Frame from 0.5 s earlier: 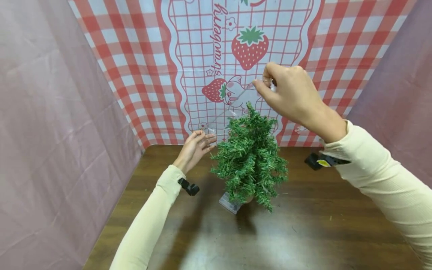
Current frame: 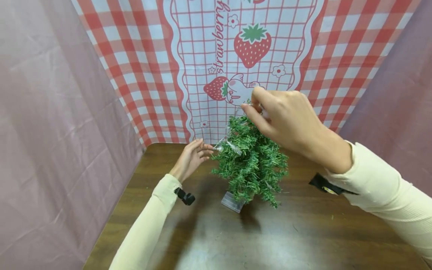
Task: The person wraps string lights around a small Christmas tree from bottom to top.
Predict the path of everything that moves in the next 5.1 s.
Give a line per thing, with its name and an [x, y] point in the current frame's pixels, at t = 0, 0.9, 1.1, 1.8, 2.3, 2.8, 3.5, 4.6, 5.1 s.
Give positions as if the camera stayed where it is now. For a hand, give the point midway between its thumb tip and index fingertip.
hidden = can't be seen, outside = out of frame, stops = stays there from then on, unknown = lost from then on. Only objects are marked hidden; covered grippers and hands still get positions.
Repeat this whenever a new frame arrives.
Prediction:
snowflake string lights: [231, 144] [232, 159] [233, 161] [223, 191] [217, 182] [222, 189] [261, 188] [293, 158] [288, 150]
left hand: [209, 143] [228, 132] [222, 135] [217, 162] [207, 145] [211, 157] [220, 171] [221, 176] [217, 170]
right hand: [255, 110] [268, 161] [270, 176] [255, 225] [250, 222] [253, 217] [318, 181] [343, 138] [319, 127]

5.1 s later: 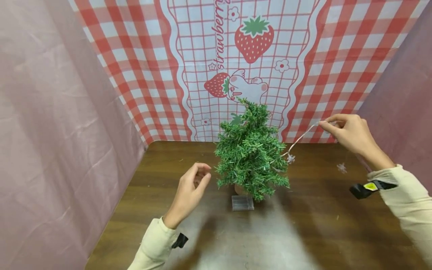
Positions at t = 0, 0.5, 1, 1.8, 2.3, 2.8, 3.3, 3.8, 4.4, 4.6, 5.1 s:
snowflake string lights: [292, 149] [286, 148] [290, 133] [276, 108] [258, 108] [246, 106] [238, 103] [224, 120] [209, 141] [205, 145] [220, 157]
left hand: [217, 170] [231, 136] [230, 123] [238, 102] [243, 90] [244, 105] [235, 107] [221, 120] [215, 137] [214, 138] [225, 151]
right hand: [324, 125] [304, 116] [304, 112] [283, 98] [263, 98] [252, 100] [255, 101] [263, 98] [286, 114] [273, 132] [232, 164]

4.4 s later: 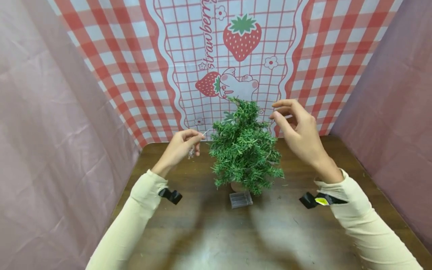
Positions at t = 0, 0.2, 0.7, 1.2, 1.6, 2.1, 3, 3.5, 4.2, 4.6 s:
snowflake string lights: [201, 141] [198, 145] [213, 156] [218, 149] [223, 152] [236, 154] [260, 124] [258, 105] [239, 100] [239, 99]
left hand: [207, 136] [207, 137] [218, 149] [226, 154] [230, 160] [237, 162] [236, 158] [230, 144] [239, 103] [242, 103]
right hand: [275, 111] [262, 129] [224, 162] [223, 164] [228, 168] [236, 158] [269, 108] [261, 96] [245, 95] [244, 95]

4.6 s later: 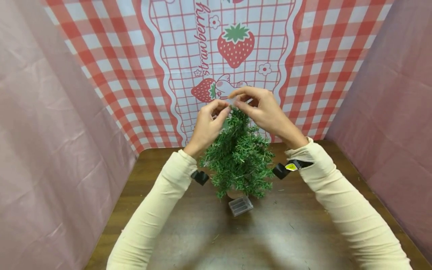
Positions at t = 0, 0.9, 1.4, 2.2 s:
snowflake string lights: [232, 104] [233, 113] [234, 113] [233, 119]

